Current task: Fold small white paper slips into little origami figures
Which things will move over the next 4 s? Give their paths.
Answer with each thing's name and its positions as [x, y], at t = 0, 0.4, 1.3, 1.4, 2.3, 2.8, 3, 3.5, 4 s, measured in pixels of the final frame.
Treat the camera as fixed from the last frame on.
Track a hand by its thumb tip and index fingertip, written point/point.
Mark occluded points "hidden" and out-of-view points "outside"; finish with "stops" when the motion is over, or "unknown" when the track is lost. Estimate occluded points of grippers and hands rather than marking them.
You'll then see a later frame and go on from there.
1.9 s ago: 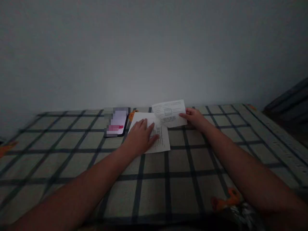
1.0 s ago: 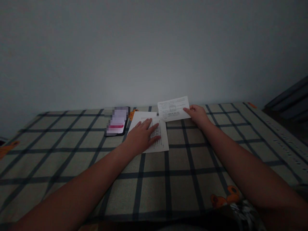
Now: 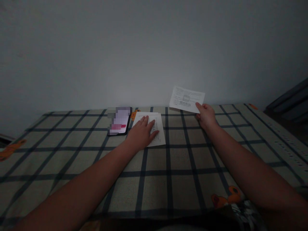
white paper slip with printed text and stamp: [187, 100] [183, 101] [162, 123] [160, 123] [157, 120] [159, 124] stops
white paper slip with printed table: [154, 129] [152, 124] [152, 115] [152, 115] hidden hidden hidden hidden hidden
left hand: [158, 132]/[154, 120] [162, 133]/[159, 124] [164, 131]/[165, 125] [164, 131]/[166, 123] [154, 121]/[156, 114] [161, 128]/[161, 120] [160, 127]/[160, 121] [160, 126]/[157, 117] [159, 127]/[157, 116]
right hand: [197, 102]/[200, 107] [190, 106]/[192, 108] [174, 127]/[172, 126] [172, 133]/[170, 131] [166, 133]/[165, 133] [170, 124]/[173, 123] [170, 123]/[171, 121] [169, 125]/[168, 126] [168, 126]/[168, 126]

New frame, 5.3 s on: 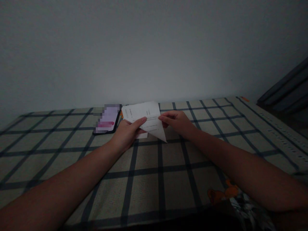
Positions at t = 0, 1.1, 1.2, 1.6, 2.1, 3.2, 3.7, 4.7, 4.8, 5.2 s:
left hand: [147, 119]/[146, 111] [139, 112]/[146, 113] [137, 112]/[146, 112] [135, 111]/[143, 111] [147, 118]/[148, 119] [150, 123]/[151, 120] [149, 123]/[149, 121] [148, 122]/[148, 116] [148, 122]/[148, 116] [149, 123]/[150, 119]

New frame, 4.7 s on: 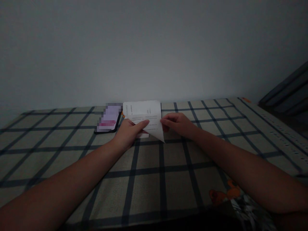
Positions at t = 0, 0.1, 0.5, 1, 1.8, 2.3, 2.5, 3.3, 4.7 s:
white paper slip with printed text and stamp: [146, 117] [147, 117] [148, 117] [149, 118] [153, 116] [151, 116] [151, 117] [150, 116] [153, 110]
left hand: [149, 122]/[149, 116] [149, 121]/[150, 116] [150, 122]/[151, 119] [151, 123]/[152, 119] [143, 114]/[147, 116] [137, 111]/[140, 113] [132, 110]/[137, 110] [152, 122]/[153, 123] [154, 125]/[156, 130]
right hand: [161, 121]/[162, 126] [161, 121]/[162, 126] [162, 118]/[163, 123] [162, 118]/[162, 122] [164, 115]/[165, 120] [164, 116]/[165, 121] [163, 116]/[165, 122] [166, 112]/[165, 119] [162, 117]/[162, 121]

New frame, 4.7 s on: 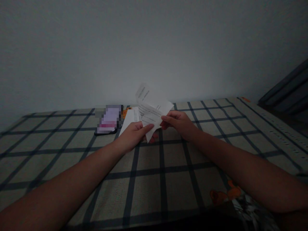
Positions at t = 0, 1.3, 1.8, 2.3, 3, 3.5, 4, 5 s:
white paper slip with printed text and stamp: [153, 111] [160, 105] [163, 103] [151, 119] [152, 120] [152, 121] [154, 119] [161, 113]
left hand: [154, 125]/[157, 131] [156, 127]/[158, 129] [158, 133]/[160, 127] [149, 119]/[152, 125] [145, 116]/[148, 120] [140, 113]/[142, 116] [150, 120]/[151, 126] [153, 125]/[157, 131]
right hand: [162, 117]/[162, 122] [167, 111]/[168, 118] [168, 109]/[170, 116] [160, 123]/[164, 130] [161, 123]/[165, 130] [162, 123]/[165, 129] [164, 117]/[164, 128] [164, 116]/[165, 121]

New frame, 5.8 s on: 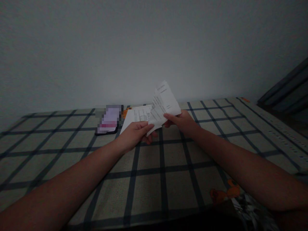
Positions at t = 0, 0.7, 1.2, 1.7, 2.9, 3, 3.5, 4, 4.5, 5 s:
white paper slip with printed text and stamp: [163, 107] [166, 105] [156, 116] [152, 113] [152, 117] [152, 118] [154, 119] [156, 120] [155, 119] [153, 115]
left hand: [155, 126]/[156, 132] [156, 129]/[153, 135] [153, 125]/[156, 129] [150, 121]/[151, 127] [149, 118]/[150, 121] [149, 118]/[149, 121] [148, 118]/[150, 117] [147, 117]/[143, 120] [144, 114]/[146, 114] [153, 124]/[156, 124]
right hand: [164, 115]/[164, 118] [166, 113]/[165, 114] [159, 125]/[162, 128] [160, 123]/[163, 129] [162, 121]/[165, 127] [162, 119]/[165, 127] [162, 121]/[166, 128] [163, 121]/[169, 129] [163, 121]/[168, 129] [164, 118]/[167, 127]

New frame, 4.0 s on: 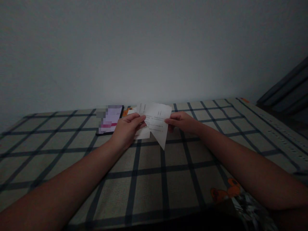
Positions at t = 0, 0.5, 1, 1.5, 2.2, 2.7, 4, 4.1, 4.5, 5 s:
white paper slip with printed text and stamp: [156, 120] [156, 119] [154, 115] [156, 111] [159, 105] [162, 103] [155, 119] [155, 119] [155, 111] [157, 112]
left hand: [148, 118]/[144, 120] [145, 114]/[146, 114] [154, 124]/[157, 125] [154, 125]/[158, 128] [159, 138]/[163, 126] [159, 133]/[161, 121] [148, 117]/[149, 118] [146, 116]/[147, 118] [144, 115]/[147, 114] [147, 125]/[148, 117]
right hand: [164, 122]/[169, 129] [164, 121]/[168, 129] [164, 118]/[167, 127] [164, 115]/[166, 125] [167, 111]/[168, 121] [168, 109]/[170, 120] [164, 121]/[169, 129] [164, 121]/[170, 129] [170, 110]/[170, 118] [170, 115]/[167, 110]

